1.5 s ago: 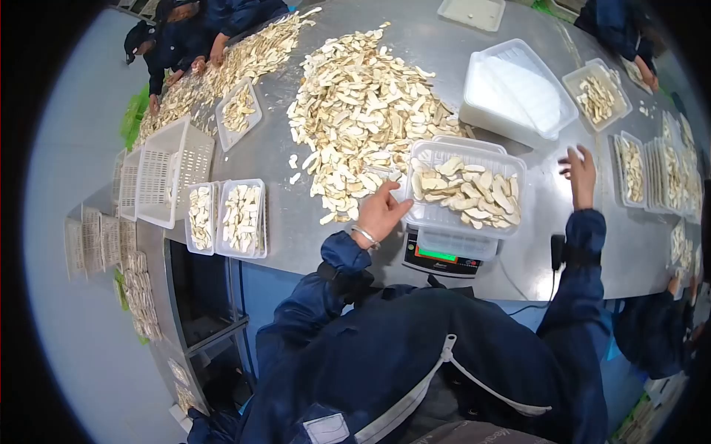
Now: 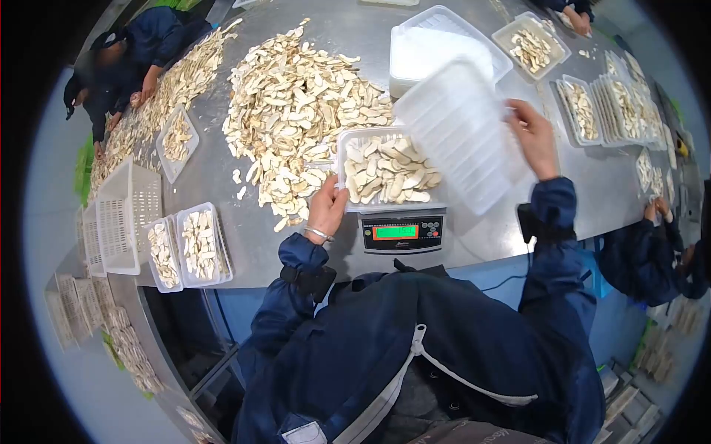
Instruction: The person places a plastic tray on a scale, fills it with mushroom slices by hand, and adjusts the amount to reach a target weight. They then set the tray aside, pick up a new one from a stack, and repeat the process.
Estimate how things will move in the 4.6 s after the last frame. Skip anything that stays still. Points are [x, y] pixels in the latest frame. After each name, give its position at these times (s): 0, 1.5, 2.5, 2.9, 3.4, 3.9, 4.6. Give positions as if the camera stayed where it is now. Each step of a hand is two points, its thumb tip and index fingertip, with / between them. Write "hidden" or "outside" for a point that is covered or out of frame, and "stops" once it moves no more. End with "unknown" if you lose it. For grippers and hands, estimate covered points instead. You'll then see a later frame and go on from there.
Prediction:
clear plastic tray with mushroom slices: [391, 169] [448, 169] [451, 164] stops
clear ribbed plastic tray: [461, 135] [446, 161] [454, 156] stops
large handful of mushroom slices: hidden hidden hidden [311, 148] [295, 141] [285, 146] [299, 126]
left hand: [346, 190]/[346, 180] [382, 185]/[392, 183] [290, 199]/[254, 171] [279, 179]/[243, 156] [290, 164]/[258, 138] [282, 163]/[272, 142] [311, 157]/[274, 112]
right hand: [508, 117]/[507, 103] [514, 177]/[493, 168] [309, 194]/[325, 172] [348, 91]/[374, 75] [301, 123]/[311, 109] [282, 148]/[291, 132] [301, 135]/[301, 108]

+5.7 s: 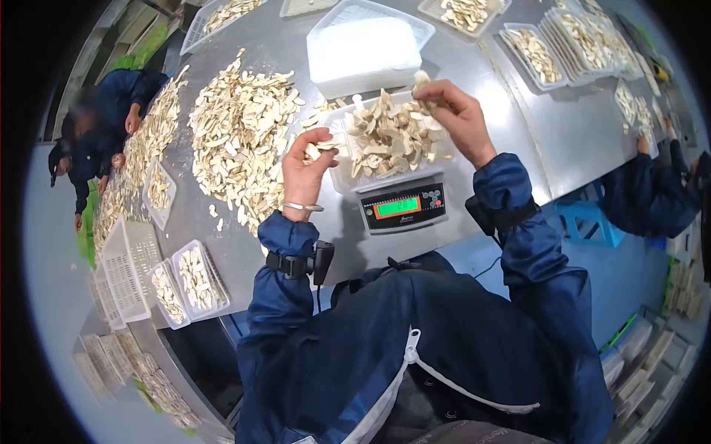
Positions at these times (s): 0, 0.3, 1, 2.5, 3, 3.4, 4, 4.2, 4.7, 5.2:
small handful of mushroom slices: [320, 149] [301, 173] [262, 201] [282, 197] [350, 160] [353, 164] [357, 171] [296, 174] hidden hidden
left hand: [332, 152]/[330, 134] [312, 178]/[308, 160] [266, 198]/[263, 188] [277, 195]/[279, 186] [360, 162]/[362, 145] [391, 138]/[399, 125] [328, 158]/[360, 156] [277, 164]/[296, 157] [294, 162]/[290, 147] [315, 134]/[311, 116]
right hand: [433, 111]/[419, 98] [465, 136]/[449, 116] [431, 139]/[406, 123] [437, 125]/[432, 118] [435, 174]/[447, 170] [454, 161]/[459, 161] [383, 174]/[386, 157] [422, 167]/[425, 154] [468, 176]/[469, 170] [470, 202]/[472, 194]

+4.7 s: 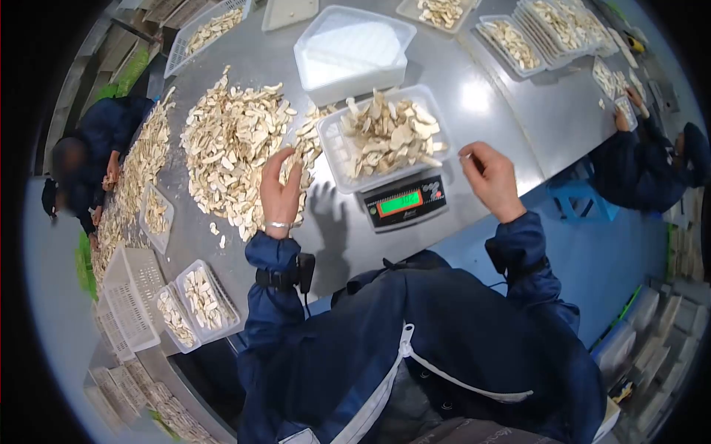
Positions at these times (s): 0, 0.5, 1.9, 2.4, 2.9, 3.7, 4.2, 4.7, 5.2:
left hand: [297, 166]/[291, 152] [316, 137]/[309, 121] [138, 150]/[138, 153] [260, 175]/[258, 164] [388, 116]/[388, 85] [370, 153]/[370, 129] [357, 147]/[337, 120] [346, 165]/[326, 147] [336, 167]/[321, 155]
right hand: [466, 161]/[467, 156] [471, 187]/[471, 179] [488, 130]/[486, 117] [480, 149]/[477, 142] [479, 156]/[476, 145] [418, 148]/[407, 124] [402, 149]/[396, 117] [453, 128]/[451, 121] [448, 128]/[447, 117]

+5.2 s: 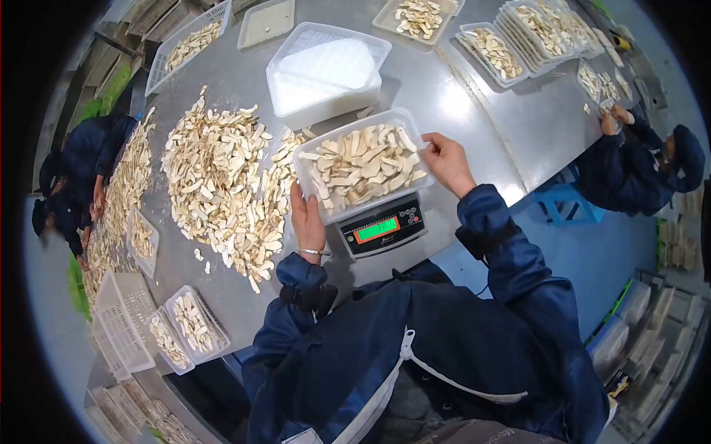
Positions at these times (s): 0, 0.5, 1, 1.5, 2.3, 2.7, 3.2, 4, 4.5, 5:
clear plastic tray with mushroom slices: [363, 170] [365, 171] [367, 177] [463, 109] [497, 48] [497, 47] [497, 47] hidden hidden hidden
clear ribbed plastic tray: [363, 165] [365, 167] [368, 172] [463, 104] [499, 44] stops
clear ribbed plastic tray: [330, 57] [330, 57] [330, 57] [330, 57] [330, 57] [330, 57] [329, 61] [254, 222] [239, 275] [241, 276]
large handful of mushroom slices: [363, 165] [365, 167] [368, 172] [463, 104] [499, 43] stops
left hand: [311, 197]/[296, 184] [316, 201]/[302, 182] [306, 187]/[298, 172] [376, 137]/[360, 130] [383, 162]/[369, 155] [378, 152]/[369, 146] [355, 208]/[362, 200] [231, 271]/[228, 263] [239, 325]/[237, 319] [238, 328]/[241, 317]
right hand: [424, 152]/[423, 140] [426, 153]/[419, 153] [424, 164]/[424, 169] [509, 119]/[507, 123] [519, 73]/[515, 74] [499, 91]/[493, 86] [373, 67]/[386, 71] [326, 122]/[336, 119] [341, 133]/[350, 126] [296, 160]/[288, 152]

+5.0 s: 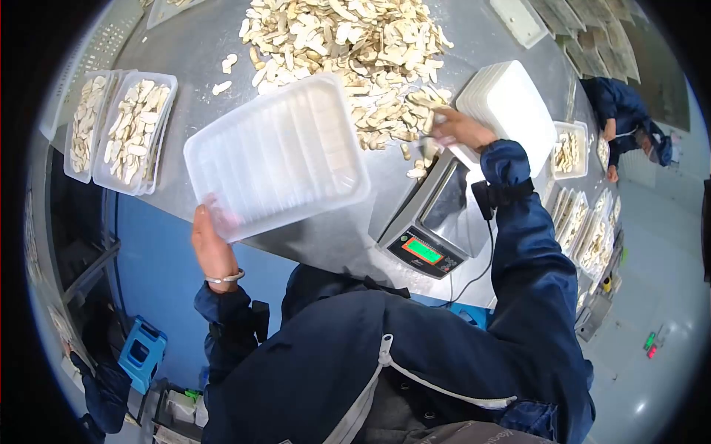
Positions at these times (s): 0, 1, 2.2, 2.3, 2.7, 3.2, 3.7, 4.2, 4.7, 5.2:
clear ribbed plastic tray: [278, 158] [476, 209] [477, 214] [480, 215] [473, 217] stops
clear ribbed plastic tray: [513, 111] [516, 109] [569, 131] [564, 169] [484, 209] stops
left hand: [202, 209]/[215, 194] [410, 235]/[401, 211] [426, 239]/[425, 229] [429, 236]/[429, 226] [429, 234]/[428, 227] [374, 234]/[374, 232] [328, 235]/[329, 231] [149, 213]/[156, 208] [126, 180]/[129, 188] [124, 186]/[128, 188]
right hand: [440, 133]/[433, 111] [525, 155]/[523, 151] [593, 200]/[595, 199] [572, 237]/[576, 238] [479, 261]/[486, 258] [458, 272]/[468, 252] [456, 261]/[470, 244] [454, 262]/[474, 246] [444, 295]/[445, 286] [452, 297]/[455, 290]

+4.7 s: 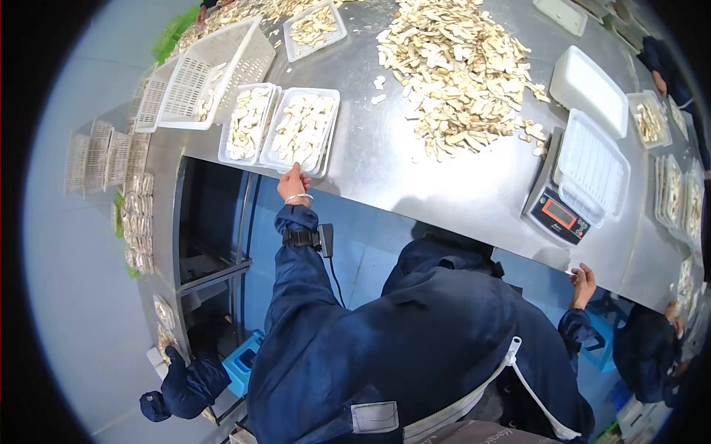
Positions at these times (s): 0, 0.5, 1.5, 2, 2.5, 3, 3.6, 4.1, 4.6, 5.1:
clear ribbed plastic tray: [589, 172] [589, 172] [589, 172] [589, 172] [589, 172] [589, 172] [624, 205] [601, 168] stops
clear ribbed plastic tray: [301, 130] [306, 122] [606, 137] [594, 153] [616, 97] [610, 88] stops
portion of mushroom slices: [301, 130] [308, 122] [623, 149] [606, 179] [598, 173] [589, 146] [583, 147] [580, 164] stops
left hand: [295, 162]/[297, 170] [297, 162]/[301, 165] [585, 126]/[584, 116] [577, 146]/[569, 113] [561, 152]/[556, 140] [550, 137]/[547, 135] [545, 140]/[543, 136] [533, 152]/[522, 141] [438, 163]/[418, 113] [431, 66]/[412, 36]
right hand: [580, 272]/[580, 264] [587, 266]/[589, 259] [644, 190]/[646, 187] [642, 194]/[648, 192] [644, 132]/[642, 133] [629, 198]/[626, 193] [645, 220]/[648, 211] [627, 155]/[623, 144] [499, 167]/[507, 136] [479, 75]/[500, 65]

